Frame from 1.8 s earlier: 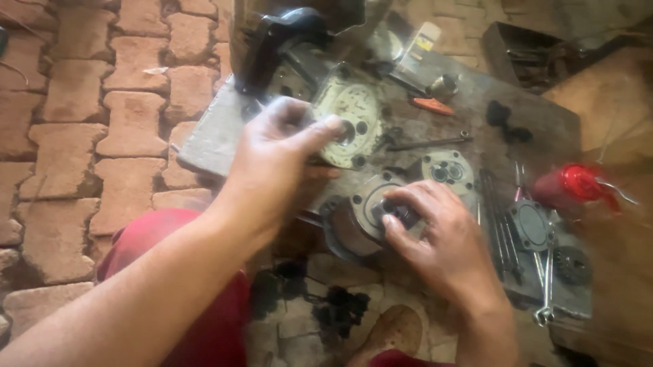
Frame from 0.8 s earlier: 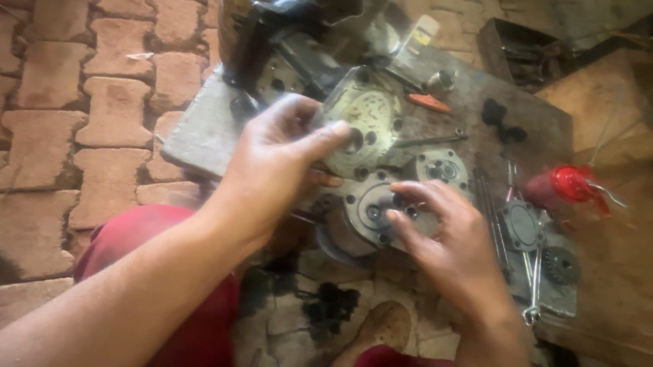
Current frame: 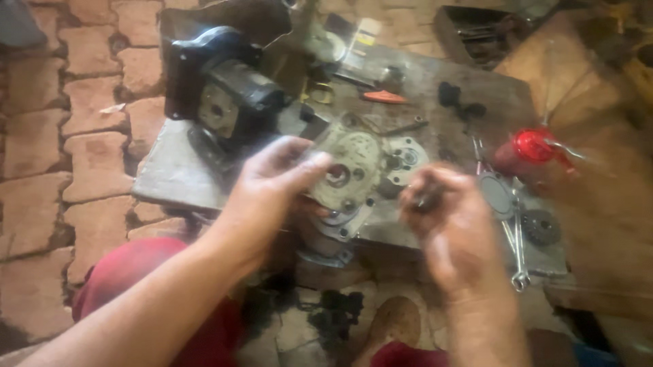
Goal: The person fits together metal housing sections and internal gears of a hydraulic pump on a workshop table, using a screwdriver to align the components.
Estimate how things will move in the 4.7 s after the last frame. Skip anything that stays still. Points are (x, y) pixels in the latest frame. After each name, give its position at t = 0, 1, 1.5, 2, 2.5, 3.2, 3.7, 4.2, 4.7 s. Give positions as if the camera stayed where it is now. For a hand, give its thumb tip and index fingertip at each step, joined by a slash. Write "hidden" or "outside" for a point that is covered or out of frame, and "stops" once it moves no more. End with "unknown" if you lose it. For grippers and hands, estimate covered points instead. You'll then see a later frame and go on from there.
greenish metal flange cover: (345, 169) (409, 152) (402, 149) (412, 149) stops
metal plate with oval groove: (345, 219) (336, 192) (337, 192) (344, 187) (339, 190) (342, 193) (329, 194) (335, 200) (339, 207)
left hand: (327, 155)/(328, 150) (357, 229)/(315, 158) (355, 220)/(322, 165) (357, 211)/(333, 176) (357, 215)/(323, 159) (356, 218)/(331, 168) (356, 224)/(295, 175) (363, 221)/(309, 176) (368, 228)/(324, 177)
right hand: (443, 167)/(425, 168) (427, 149)/(418, 165) (423, 153)/(413, 176) (412, 182)/(419, 167) (387, 182)/(395, 169) (380, 182)/(383, 166) (359, 181)/(359, 171) (359, 178)/(357, 172) (354, 177)/(346, 173)

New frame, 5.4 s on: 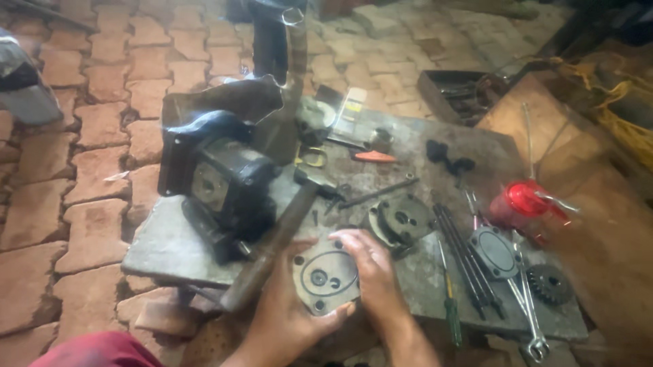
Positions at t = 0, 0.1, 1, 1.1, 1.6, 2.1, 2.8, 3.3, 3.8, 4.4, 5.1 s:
metal plate with oval groove: (326, 275) (327, 276) (329, 271) (329, 268) (321, 255) (324, 249) (385, 195) (369, 228) (357, 245) (355, 246) (402, 237)
pump gear housing body: hidden hidden (313, 299) (317, 299) hidden hidden (323, 263) (319, 273) (309, 271) (311, 273) (327, 268)
left hand: (350, 309)/(313, 243) (348, 309)/(312, 244) (351, 312)/(307, 246) (347, 308)/(306, 246) (341, 303)/(301, 233) (346, 300)/(309, 237) (345, 302)/(305, 235) (344, 309)/(310, 240) (325, 278)/(300, 242) (325, 282)/(307, 248) (332, 290)/(310, 258)
right hand: (349, 239)/(332, 242) (348, 241)/(331, 243) (349, 247)/(361, 241) (361, 229)/(364, 221) (294, 289)/(322, 212) (297, 282)/(316, 210) (427, 181)/(367, 182) (409, 211)/(352, 202) (381, 233)/(356, 211) (385, 233)/(353, 216) (396, 238)/(411, 191)

